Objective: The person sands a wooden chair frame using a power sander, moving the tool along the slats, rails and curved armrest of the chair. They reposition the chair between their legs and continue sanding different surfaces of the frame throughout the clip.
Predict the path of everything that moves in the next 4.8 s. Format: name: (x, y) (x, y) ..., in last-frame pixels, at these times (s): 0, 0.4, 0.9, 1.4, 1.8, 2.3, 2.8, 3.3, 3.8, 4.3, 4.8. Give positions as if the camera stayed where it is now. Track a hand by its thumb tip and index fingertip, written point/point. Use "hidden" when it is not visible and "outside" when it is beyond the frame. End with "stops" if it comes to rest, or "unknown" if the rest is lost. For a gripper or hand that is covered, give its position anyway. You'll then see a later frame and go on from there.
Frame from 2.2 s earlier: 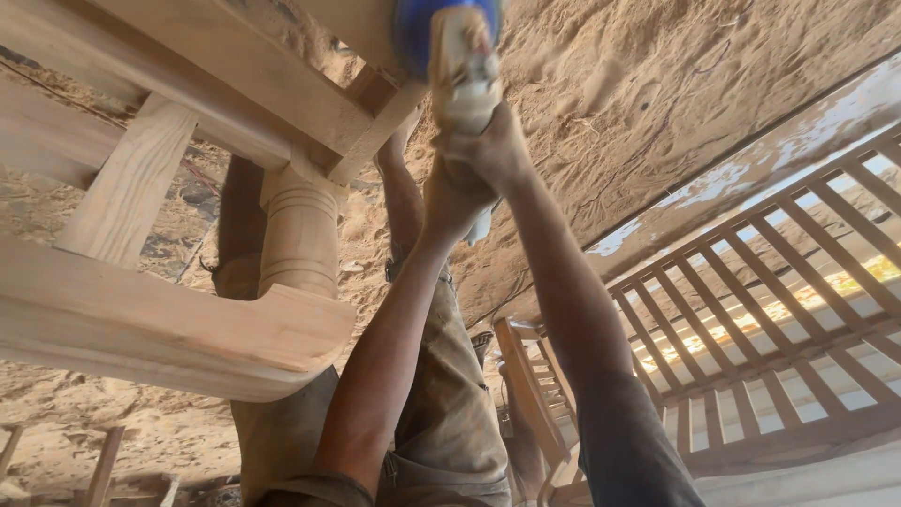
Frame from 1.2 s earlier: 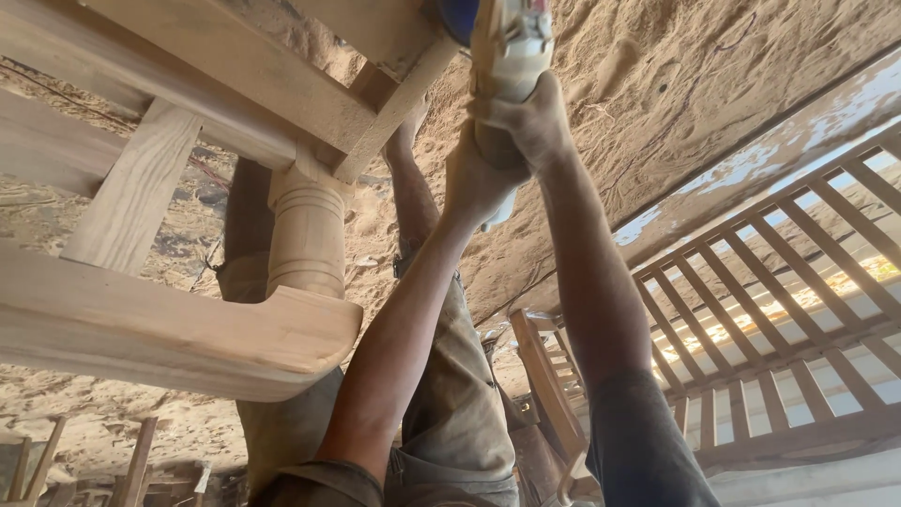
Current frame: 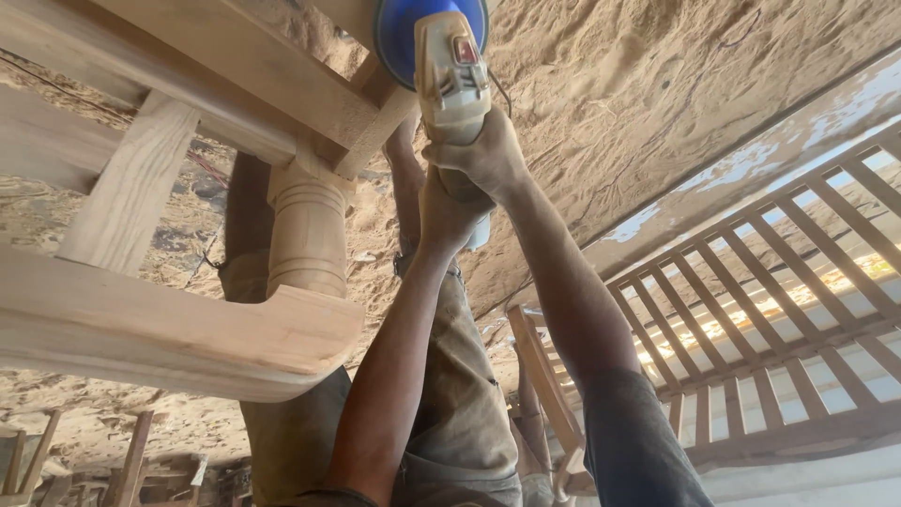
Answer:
power sander with blue disc: (452, 92) (491, 57) (442, 70) (428, 15) (468, 32) (555, 105) (511, 53) (599, 125) (670, 155) (644, 262) (768, 225)
left hand: (510, 185)/(463, 135) (525, 161)/(481, 106) (486, 182)/(439, 123) (491, 115)/(446, 57) (516, 144)/(468, 84) (539, 211)/(514, 156) (545, 168)/(507, 109) (570, 226)/(539, 180) (618, 268)/(581, 210) (640, 337)/(586, 280) (829, 282)/(722, 254)
right hand: (429, 154)/(442, 108) (458, 108)/(473, 72) (410, 130)/(435, 85) (399, 51)/(429, 2) (434, 84)/(459, 37) (509, 147)/(525, 116) (477, 111)/(493, 74) (554, 161)/(567, 130) (606, 203)/(627, 154) (602, 310)/(597, 271) (741, 331)/(723, 265)

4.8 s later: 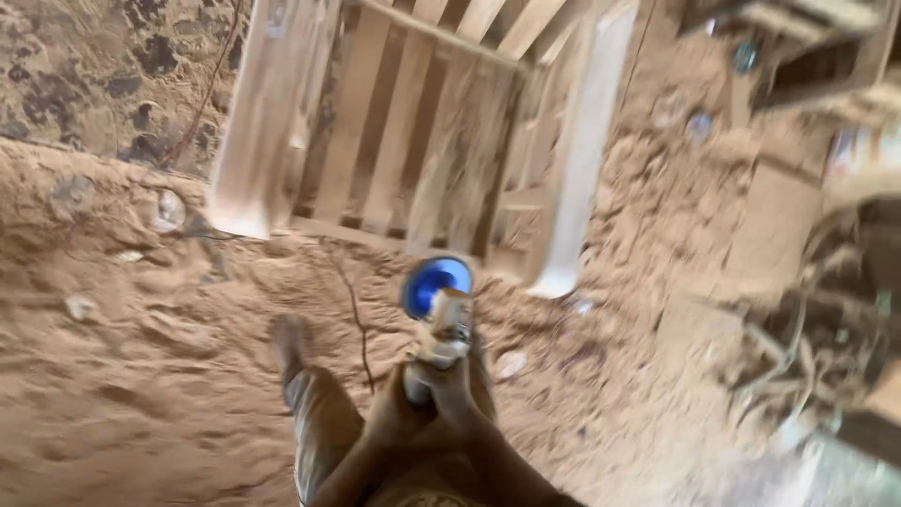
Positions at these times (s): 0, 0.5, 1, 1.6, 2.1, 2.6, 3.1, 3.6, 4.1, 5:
power sander with blue disc: (441, 331) (576, 314) (633, 349) (478, 107) (429, 69) (429, 75) (459, 99) (428, 76) (448, 83) (429, 85)
left hand: (437, 395)/(413, 362) (614, 376)/(570, 363) (702, 391)/(651, 389) (531, 148)/(488, 142) (474, 106)/(443, 110) (474, 108)/(447, 114) (498, 134)/(460, 130) (472, 114)/(441, 120) (489, 128)/(458, 127) (473, 122)/(443, 124)
right hand: (412, 362)/(424, 332) (572, 364)/(558, 332) (643, 383)/(624, 360) (478, 144)/(471, 135) (422, 81)/(418, 80) (429, 94)/(427, 94) (463, 125)/(461, 127) (423, 87)/(421, 90) (441, 95)/(439, 95) (426, 102)/(424, 100)

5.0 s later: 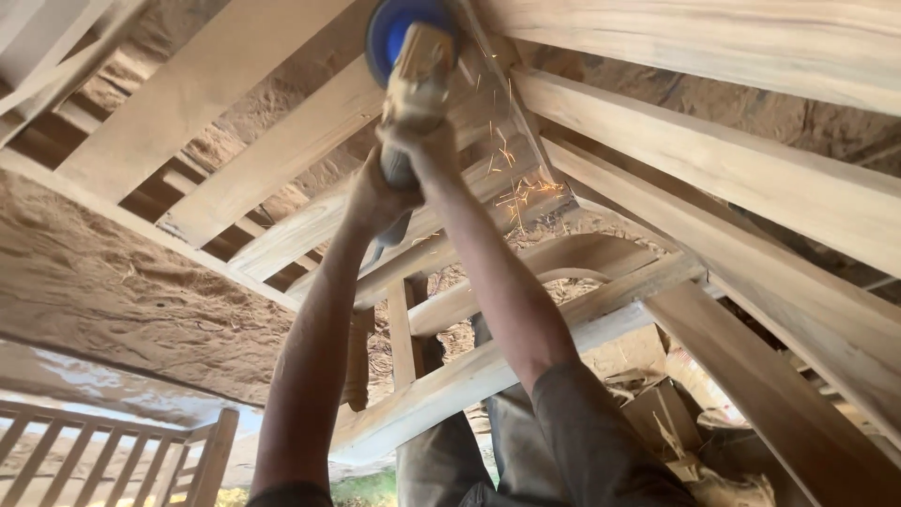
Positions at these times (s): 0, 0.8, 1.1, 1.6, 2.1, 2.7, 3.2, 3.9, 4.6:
power sander with blue disc: (417, 87) (409, 131) (418, 119) (406, 107) (405, 91) (440, 103) (376, 156) (321, 177) (392, 142)
left hand: (428, 196)/(398, 147) (439, 225)/(403, 174) (442, 216)/(412, 177) (438, 203)/(405, 158) (432, 192)/(400, 150) (452, 203)/(422, 160) (415, 239)/(392, 211) (386, 240)/(366, 216) (425, 220)/(401, 196)
right hand: (381, 128)/(390, 107) (382, 176)/(393, 146) (390, 166)/(399, 134) (384, 153)/(391, 124) (376, 139)/(382, 118) (405, 149)/(415, 119) (352, 206)/(368, 164) (320, 226)/(322, 189) (371, 188)/(379, 157)

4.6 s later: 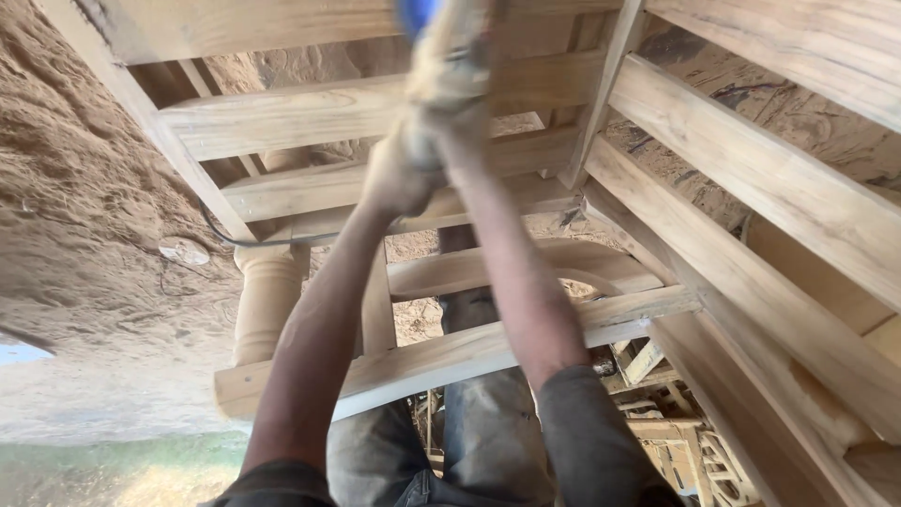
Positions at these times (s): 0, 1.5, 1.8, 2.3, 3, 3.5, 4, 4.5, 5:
power sander with blue disc: (450, 63) (280, 87) (482, 57) (514, 54) (347, 88) (342, 64) (280, 70) (234, 77) (259, 73)
left hand: (449, 169)/(423, 130) (347, 176)/(317, 139) (485, 157)/(455, 122) (509, 149)/(477, 103) (401, 180)/(371, 144) (392, 183)/(354, 128) (344, 198)/(318, 148) (303, 199)/(278, 144) (317, 196)/(293, 150)
right hand: (403, 105)/(419, 73) (260, 143)/(267, 109) (445, 103)/(469, 59) (479, 81)/(494, 50) (329, 148)/(340, 115) (327, 131)/(338, 99) (255, 143)/(265, 104) (227, 140)/(244, 97) (245, 131)/(261, 87)

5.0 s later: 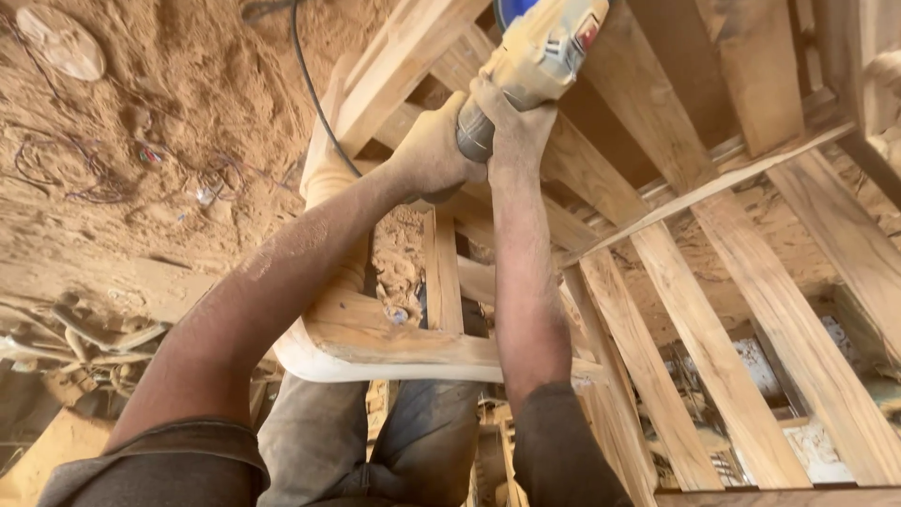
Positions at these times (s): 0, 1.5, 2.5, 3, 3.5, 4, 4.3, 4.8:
power sander with blue disc: (535, 63) (555, 81) (531, 80) (512, 75) (525, 72) (557, 132) (568, 112) (567, 113)
left hand: (486, 177)/(478, 122) (494, 189)/(485, 132) (489, 189)/(485, 129) (481, 186)/(475, 126) (476, 186)/(466, 135) (505, 212)/(497, 162) (505, 191)/(496, 143) (526, 199)/(512, 148)
right hand: (481, 86)/(505, 62) (499, 98)/(524, 81) (483, 104)/(512, 80) (464, 110)/(488, 86) (474, 99)/(494, 73) (512, 145)/(532, 130) (525, 125)/(544, 107) (533, 125)/(545, 111)

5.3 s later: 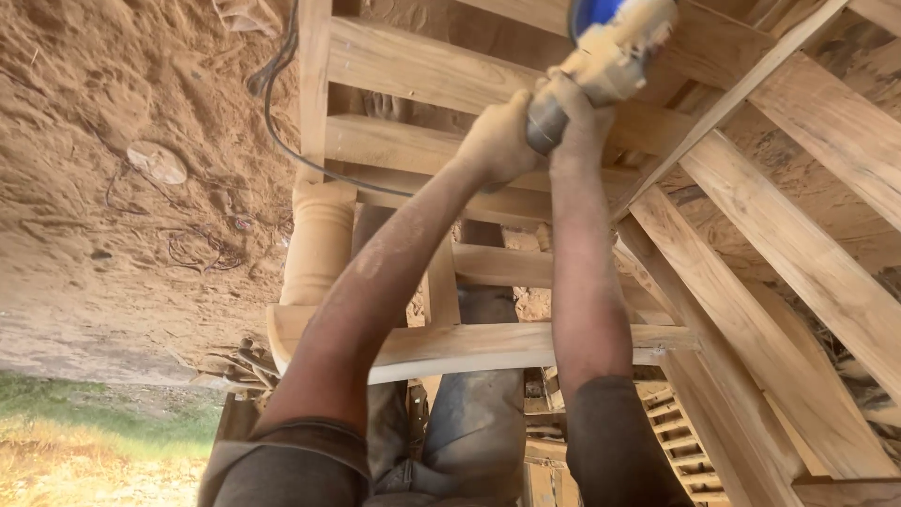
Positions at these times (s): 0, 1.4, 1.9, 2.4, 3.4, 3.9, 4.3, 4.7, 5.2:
power sander with blue disc: (602, 65) (602, 86) (477, 52) (657, 109) outside outside outside outside outside
left hand: (547, 157)/(531, 108) (566, 171)/(545, 126) (483, 160)/(473, 125) (617, 189)/(598, 137) (440, 71)/outside (447, 56)/outside (443, 73)/(423, 13) (472, 117)/(464, 48) (478, 112)/(465, 44)
right hand: (561, 81)/(574, 65) (568, 102)/(585, 80) (443, 101)/(456, 86) (624, 116)/(630, 102) outside outside outside outside outside

